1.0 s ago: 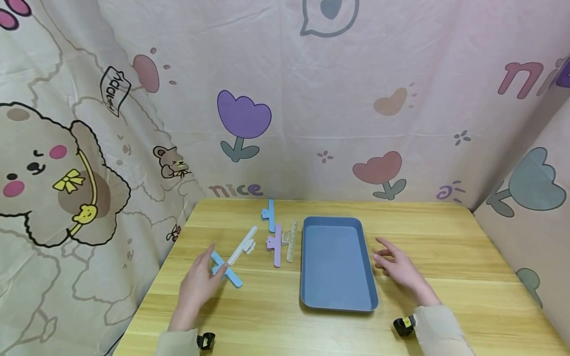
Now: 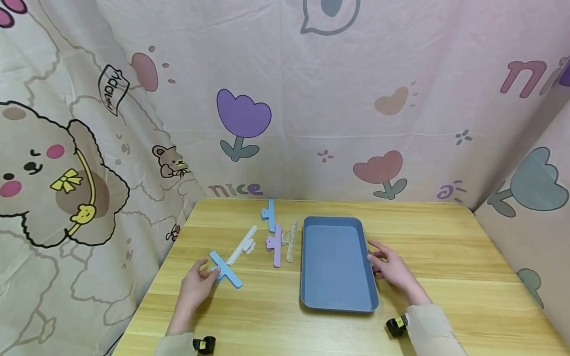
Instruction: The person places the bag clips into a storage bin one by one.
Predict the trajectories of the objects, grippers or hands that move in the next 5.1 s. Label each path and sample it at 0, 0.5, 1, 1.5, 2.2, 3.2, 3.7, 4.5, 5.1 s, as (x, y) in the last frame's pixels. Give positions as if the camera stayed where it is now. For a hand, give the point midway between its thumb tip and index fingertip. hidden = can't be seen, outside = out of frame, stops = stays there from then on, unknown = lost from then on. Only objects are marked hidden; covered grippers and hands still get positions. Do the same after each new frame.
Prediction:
light blue bag clip: (225, 269) (226, 269) (225, 269) (226, 269) (220, 269) (259, 251) (295, 251) (332, 252) (351, 253)
left hand: (204, 267) (205, 272) (205, 274) (206, 274) (200, 272) (241, 252) (279, 247) (319, 246) (339, 248)

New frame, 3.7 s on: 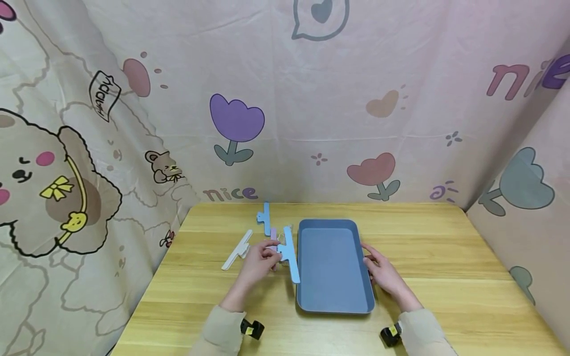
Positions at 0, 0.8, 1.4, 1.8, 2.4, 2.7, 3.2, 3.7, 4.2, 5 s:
light blue bag clip: (290, 254) (328, 254) (346, 254) (353, 259) (356, 261) stops
left hand: (274, 251) (315, 249) (335, 250) (341, 253) (346, 257) (345, 259) (341, 255) (328, 247) (288, 241) (245, 243)

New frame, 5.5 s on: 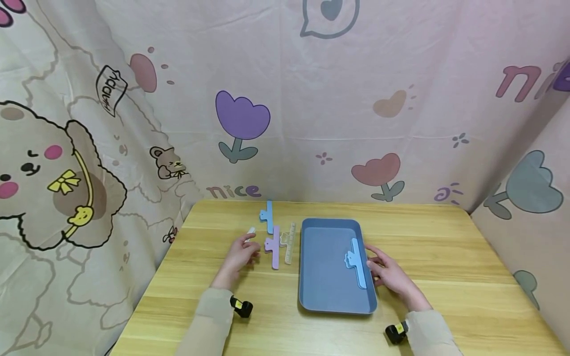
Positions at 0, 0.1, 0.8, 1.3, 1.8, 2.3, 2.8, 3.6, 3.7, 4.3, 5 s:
purple bag clip: (275, 246) (275, 246) (276, 247) (276, 247) (276, 247) (275, 247) (271, 247) (276, 240) (280, 239) (304, 238) (331, 250)
left hand: (251, 242) (252, 242) (261, 245) (262, 247) (262, 246) (260, 246) (256, 246) (260, 239) (264, 237) (289, 235) (318, 245)

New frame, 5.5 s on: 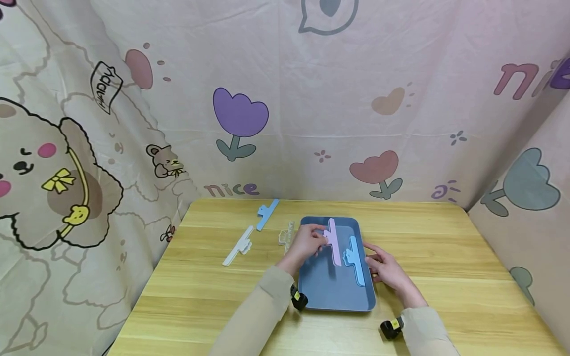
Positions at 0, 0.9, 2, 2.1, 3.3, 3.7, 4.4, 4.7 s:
left hand: (322, 236) (326, 244) (325, 238) (323, 238) (258, 239) (243, 246) (239, 249) (239, 250)

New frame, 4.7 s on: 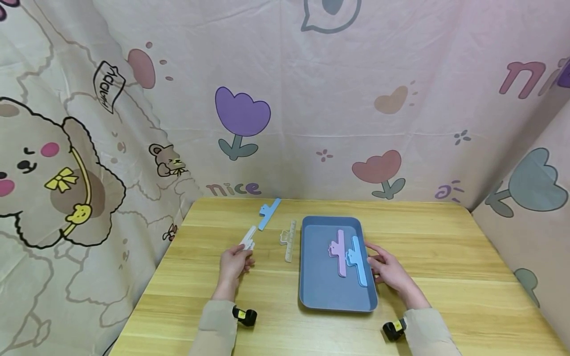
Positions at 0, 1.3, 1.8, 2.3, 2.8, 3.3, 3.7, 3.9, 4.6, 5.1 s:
white bag clip: (245, 240) (244, 238) (239, 238) (236, 235) (243, 235) (257, 251) (258, 252) (258, 252) (261, 248) (278, 247)
left hand: (240, 250) (235, 245) (227, 244) (225, 241) (229, 240) (241, 251) (242, 252) (244, 254) (246, 247) (263, 246)

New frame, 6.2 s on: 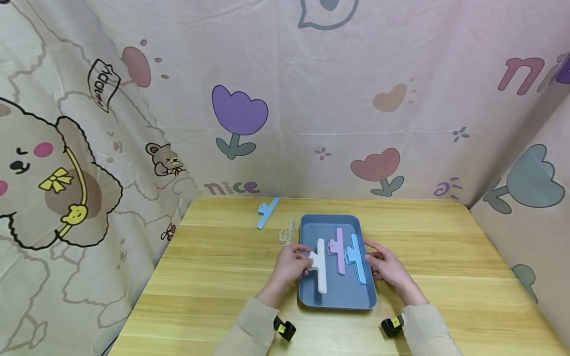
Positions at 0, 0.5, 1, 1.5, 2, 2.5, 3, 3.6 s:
white bag clip: (321, 265) (323, 272) (329, 273) (335, 275) stops
left hand: (307, 259) (310, 266) (319, 269) (318, 270) (301, 256) (279, 244) (273, 237) (273, 236)

